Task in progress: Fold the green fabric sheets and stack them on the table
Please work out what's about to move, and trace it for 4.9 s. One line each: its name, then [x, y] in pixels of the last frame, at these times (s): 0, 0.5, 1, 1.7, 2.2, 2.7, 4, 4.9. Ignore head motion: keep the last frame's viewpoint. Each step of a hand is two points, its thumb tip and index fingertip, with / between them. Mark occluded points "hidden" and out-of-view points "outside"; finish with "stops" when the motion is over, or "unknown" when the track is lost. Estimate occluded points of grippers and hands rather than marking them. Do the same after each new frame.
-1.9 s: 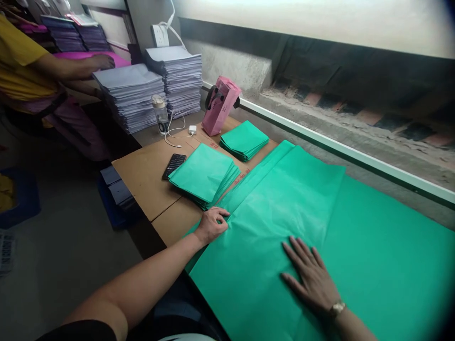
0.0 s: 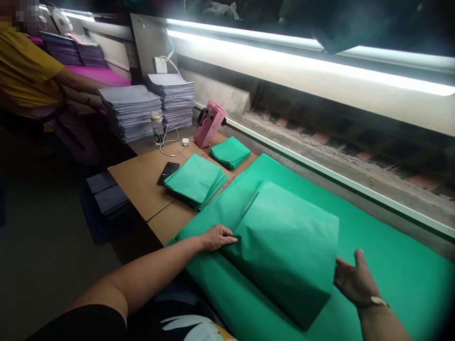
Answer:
green fabric sheet: [286, 244] [275, 241] [273, 237] [275, 237] [276, 236] [271, 241] [269, 240] [274, 236]
left hand: [240, 240]/[222, 238] [242, 227]/[233, 236] [238, 230]/[235, 213] [252, 237]/[255, 221] [248, 249]/[254, 227] [226, 249]/[241, 237] [258, 202]/[260, 191] [266, 203]/[263, 191]
right hand: [349, 252]/[327, 253] [309, 293]/[304, 302] [306, 288]/[309, 308] [306, 287]/[304, 306] [248, 278]/[262, 263] [299, 232]/[306, 228] [310, 241]/[309, 243] [230, 250]/[243, 235]

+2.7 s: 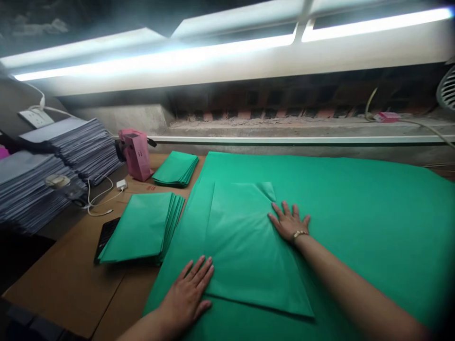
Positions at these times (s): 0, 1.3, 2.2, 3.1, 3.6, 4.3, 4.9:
green fabric sheet: [249, 244] [250, 241] [249, 236] [248, 243] [250, 288] [252, 249] [249, 245]
left hand: [206, 296]/[214, 269] [221, 208]/[218, 195] [227, 205]/[221, 193] [206, 263]/[222, 251] [205, 301]/[218, 284] [211, 249]/[199, 257] [212, 228]/[210, 229]
right hand: [269, 213]/[274, 205] [282, 216]/[282, 218] [211, 296]/[219, 260] [285, 316]/[296, 277] [310, 309]/[289, 288] [297, 262]/[305, 278] [295, 258]/[300, 275]

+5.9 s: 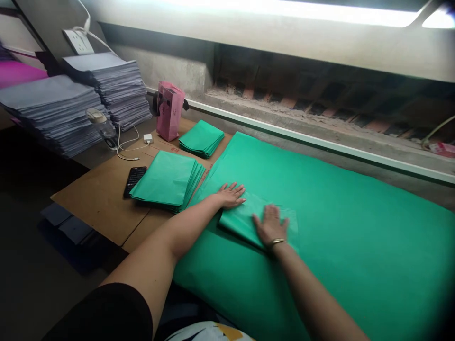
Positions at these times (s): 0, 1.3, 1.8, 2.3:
green fabric sheet: [257, 220] [264, 218] [210, 197] [164, 178]
left hand: [245, 200]/[245, 190] [239, 228]/[248, 222] unknown

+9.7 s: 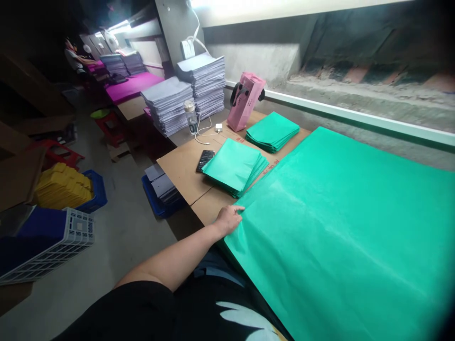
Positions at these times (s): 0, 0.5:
green fabric sheet: [341, 242] [344, 251]
left hand: [238, 218]/[245, 209] [261, 223]/[267, 209]

